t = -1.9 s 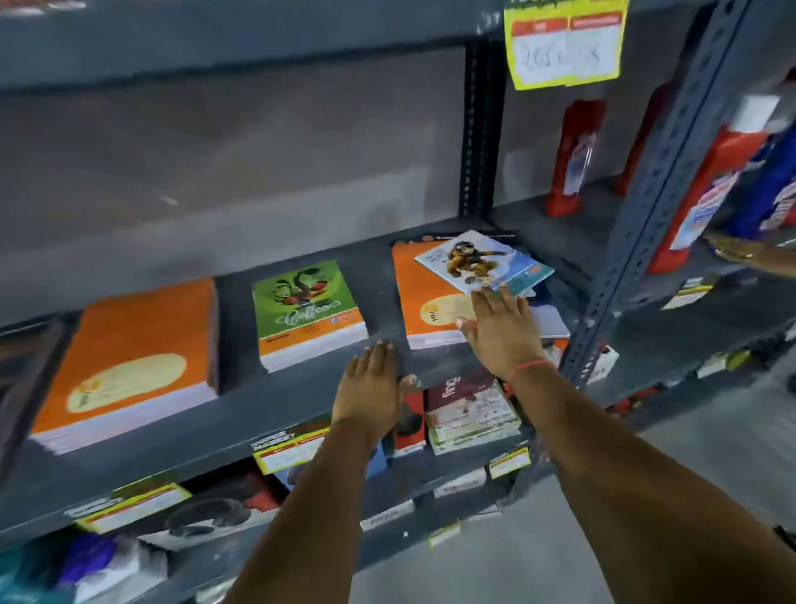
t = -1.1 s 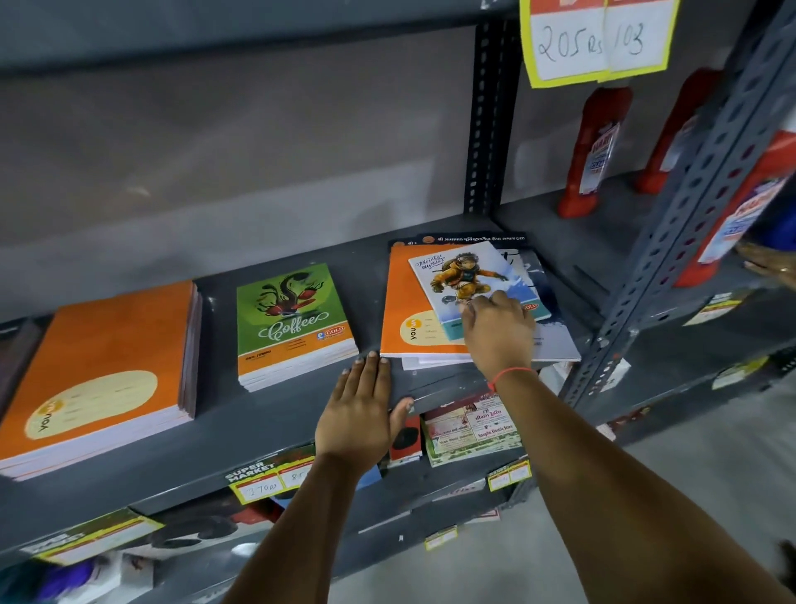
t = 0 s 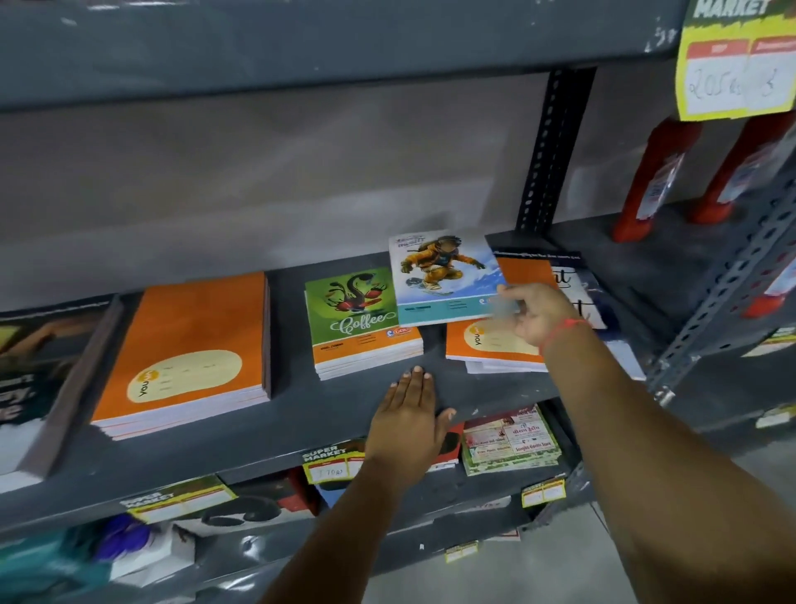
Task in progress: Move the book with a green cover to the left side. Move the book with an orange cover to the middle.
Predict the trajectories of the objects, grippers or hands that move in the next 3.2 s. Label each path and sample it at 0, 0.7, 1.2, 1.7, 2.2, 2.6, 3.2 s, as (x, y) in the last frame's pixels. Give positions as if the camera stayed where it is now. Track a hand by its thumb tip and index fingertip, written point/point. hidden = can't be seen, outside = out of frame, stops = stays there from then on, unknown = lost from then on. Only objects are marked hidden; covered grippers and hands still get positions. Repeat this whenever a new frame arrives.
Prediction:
small notebook with cartoon monkey cover: (445, 275) (361, 310) (366, 317) stops
orange notebook: (504, 324) (504, 324) (504, 324) (515, 306) (534, 308) (420, 256) (162, 340)
left hand: (448, 406)/(425, 366) (345, 413)/(326, 381) (360, 412)/(358, 410) (465, 346)/(465, 350) (461, 325)/(477, 329) (354, 305)/(357, 292) (90, 391)/(97, 381)
right hand: (495, 293)/(497, 295) (401, 310)/(408, 318) (419, 315)/(423, 324) (566, 337)/(566, 341) (574, 342)/(572, 340) (479, 286)/(482, 275) (243, 352)/(241, 352)

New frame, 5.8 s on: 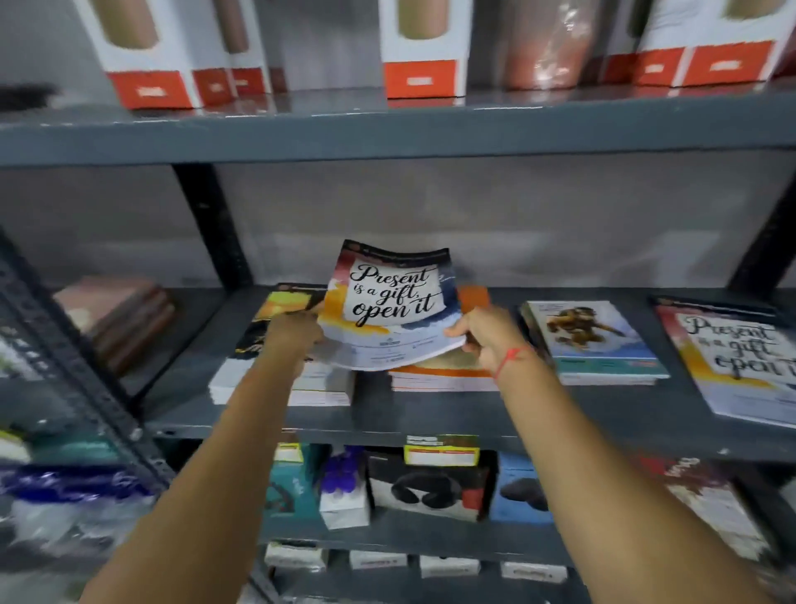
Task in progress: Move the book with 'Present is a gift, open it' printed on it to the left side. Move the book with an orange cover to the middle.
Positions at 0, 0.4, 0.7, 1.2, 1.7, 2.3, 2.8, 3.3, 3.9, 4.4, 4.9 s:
'Present is a gift' notebook: (389, 305) (301, 334) (305, 340) (330, 324) (330, 324) (330, 324) (330, 324) (330, 324) hidden hidden hidden
'Present is a gift' notebook: (740, 355) (740, 355) (740, 355) (740, 355) (781, 362) (795, 356) (687, 302) (334, 303) (294, 338) stops
stack of large printed notebooks: (267, 349) (267, 349) (267, 349) (267, 349) (267, 349) (267, 349) (267, 349) (267, 349) (267, 349) (314, 405) (313, 402)
right hand: (444, 335)/(453, 323) (336, 365)/(341, 357) (333, 378)/(349, 372) (580, 327)/(567, 334) outside outside (781, 355)/outside (400, 342)/(413, 335) (338, 378)/(352, 374) (335, 347)/(353, 347) (330, 404)/(356, 365)

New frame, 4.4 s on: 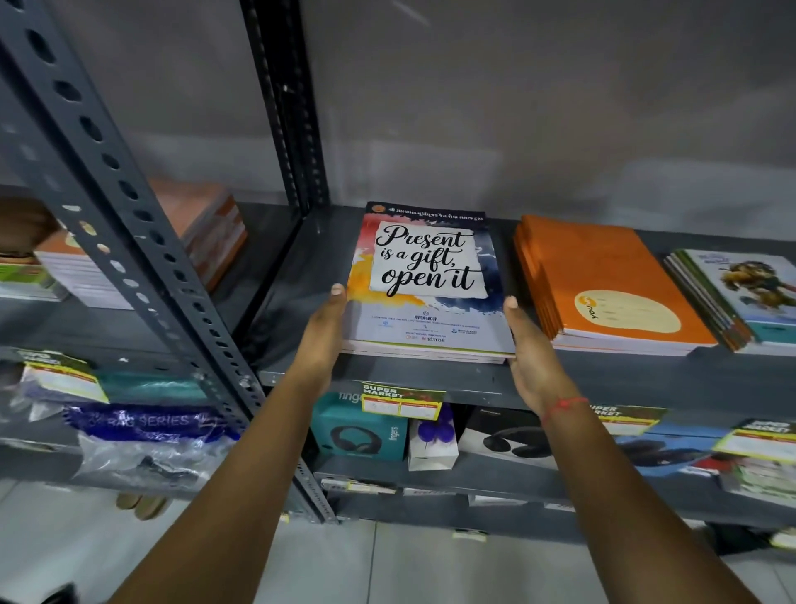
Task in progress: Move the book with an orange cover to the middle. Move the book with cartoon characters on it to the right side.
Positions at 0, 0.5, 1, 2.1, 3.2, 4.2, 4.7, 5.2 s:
orange notebook: (607, 280) (607, 280) (607, 280) (607, 280) (614, 280) (615, 272) (620, 271) (626, 273)
left hand: (346, 283)/(375, 298) (348, 351)/(341, 311) (351, 340)/(339, 310) (349, 330)/(332, 307) (577, 335)/(547, 304) (565, 326)/(544, 305) (566, 326)/(546, 303) outside/(782, 303)
right hand: (501, 295)/(494, 293) (479, 361)/(500, 314) (482, 354)/(504, 312) (483, 347)/(499, 312) (678, 348)/(687, 310) (681, 336)/(686, 305) (688, 333)/(692, 309) outside

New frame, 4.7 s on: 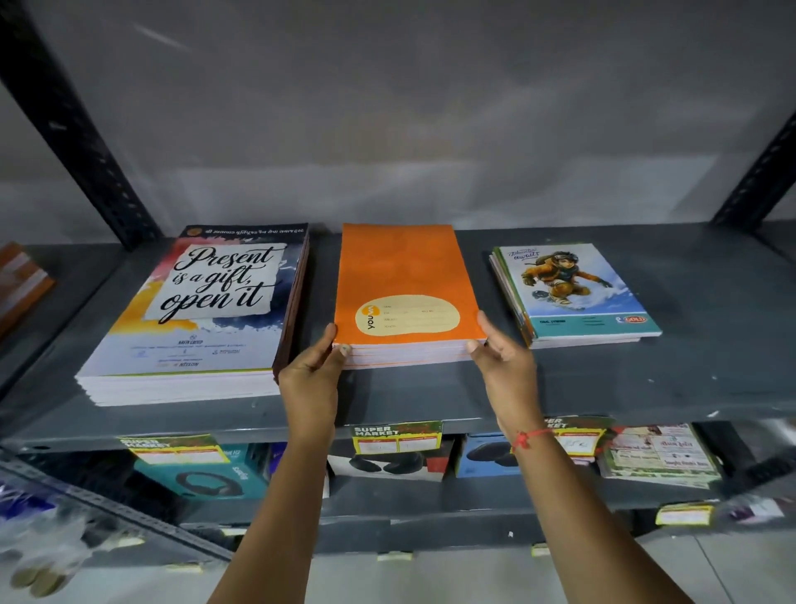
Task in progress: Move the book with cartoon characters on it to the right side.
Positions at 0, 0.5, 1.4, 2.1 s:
small notebook with cartoon monkey cover: (572, 289) (572, 289) (548, 289) (546, 283)
stack of small notebooks with green Coffee cover: (587, 340) (587, 340) (560, 341) (559, 337)
left hand: (343, 347)/(328, 324) (546, 325)/(530, 298) (550, 341)/(522, 309) (544, 332)/(519, 310)
right hand: (466, 338)/(478, 311) (696, 314)/(697, 304) (624, 340)/(621, 298) (621, 328)/(619, 297)

